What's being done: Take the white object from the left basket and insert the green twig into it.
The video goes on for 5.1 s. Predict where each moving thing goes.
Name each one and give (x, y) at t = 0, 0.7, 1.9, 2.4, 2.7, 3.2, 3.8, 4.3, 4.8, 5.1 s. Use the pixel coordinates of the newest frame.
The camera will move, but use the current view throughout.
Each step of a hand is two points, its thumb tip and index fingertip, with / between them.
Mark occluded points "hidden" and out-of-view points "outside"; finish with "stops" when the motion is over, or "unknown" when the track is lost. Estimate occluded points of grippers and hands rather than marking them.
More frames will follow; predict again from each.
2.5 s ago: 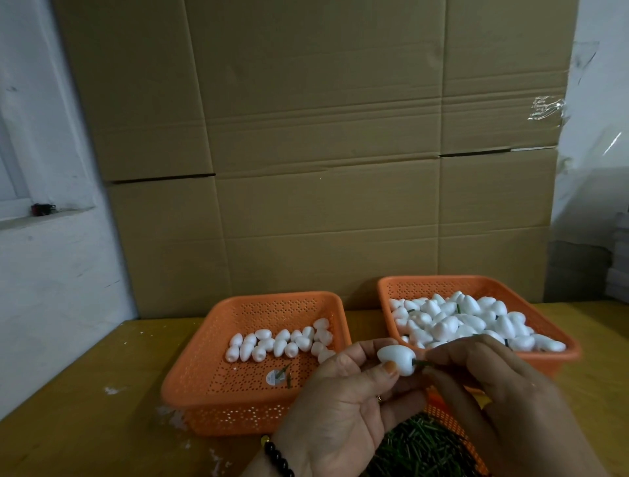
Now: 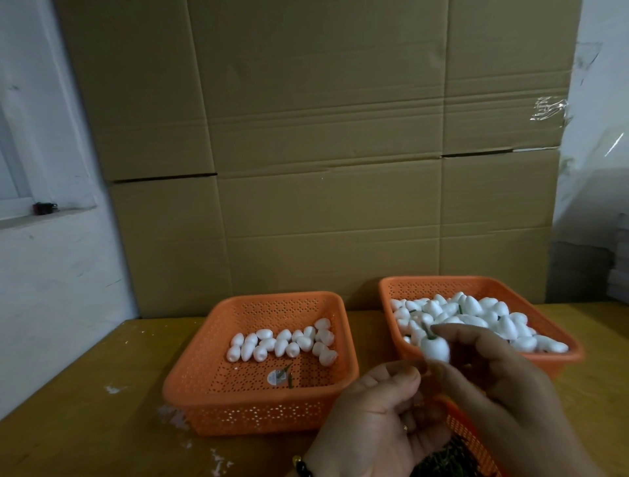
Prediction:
white foam bud: hidden hidden hidden hidden hidden (321, 328) (352, 319) hidden hidden hidden

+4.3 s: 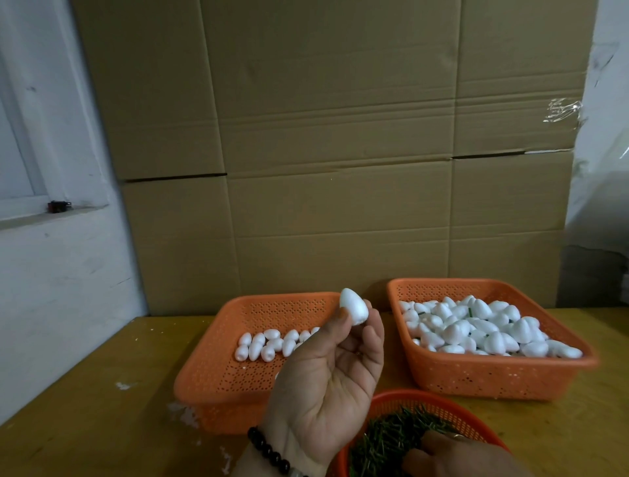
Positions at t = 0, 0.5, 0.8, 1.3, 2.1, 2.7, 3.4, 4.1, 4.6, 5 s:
white foam bud: hidden hidden hidden hidden hidden hidden (369, 318) (375, 335) (376, 334) (388, 337)
green twig: hidden hidden hidden hidden hidden hidden hidden (411, 404) (436, 385) (438, 369)

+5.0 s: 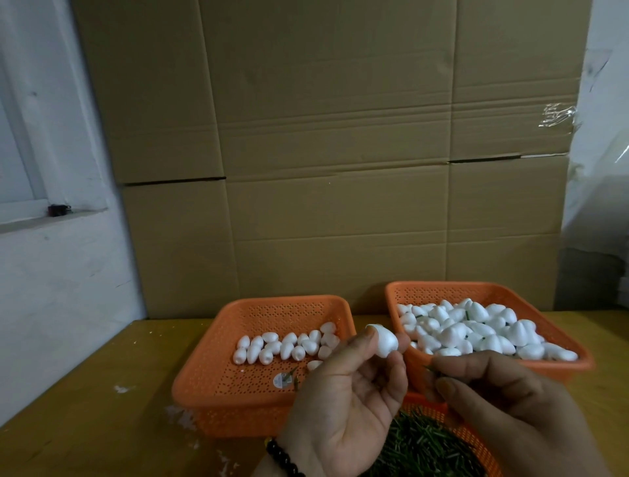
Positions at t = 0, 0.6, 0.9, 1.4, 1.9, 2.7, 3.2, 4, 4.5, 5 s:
white foam bud: (383, 340) (391, 342) (397, 345) (411, 357) (414, 360) (417, 363) (413, 358) (434, 362) (452, 352) (495, 318)
green twig: (432, 372) (436, 361) (438, 355) (435, 370) (438, 372) (439, 374) (434, 364) (431, 345) (443, 332) (478, 312)
left hand: (388, 344)/(401, 339) (412, 362)/(420, 353) (414, 358)/(429, 357) (433, 380)/(432, 361) (437, 385)/(432, 363) (446, 394)/(436, 369) (434, 374)/(444, 363) (433, 376)/(477, 377) (420, 377)/(430, 379) (345, 334)/(349, 326)
right hand: (434, 401)/(426, 378) (448, 391)/(442, 361) (439, 357)/(447, 357) (447, 375)/(437, 367) (449, 376)/(436, 373) (447, 377)/(437, 376) (425, 386)/(433, 360) (432, 392)/(424, 358) (453, 353)/(441, 334) (494, 325)/(486, 303)

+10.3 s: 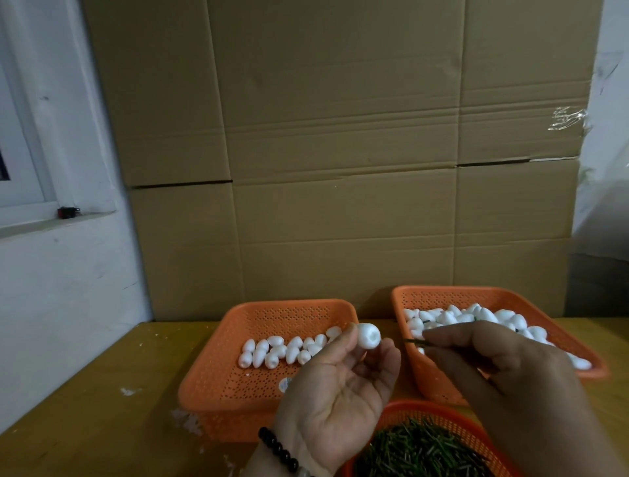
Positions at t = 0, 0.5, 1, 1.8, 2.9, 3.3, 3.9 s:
white foam bud: (368, 336) (379, 339) (391, 345) stops
green twig: (416, 341) (401, 345) (407, 348) (408, 352) (409, 353) (413, 352) (417, 350)
left hand: (367, 328)/(389, 340) (383, 332)/(407, 343) (394, 342)/(416, 351) (397, 344)/(415, 352) (400, 348)/(415, 355) (399, 348)/(406, 349) (400, 349)/(410, 352)
right hand: (431, 365)/(419, 344) (417, 356)/(413, 349) (417, 354)/(413, 351) (418, 358)/(414, 357) (419, 358)/(415, 358) (414, 363)/(411, 349) (417, 362)/(417, 361)

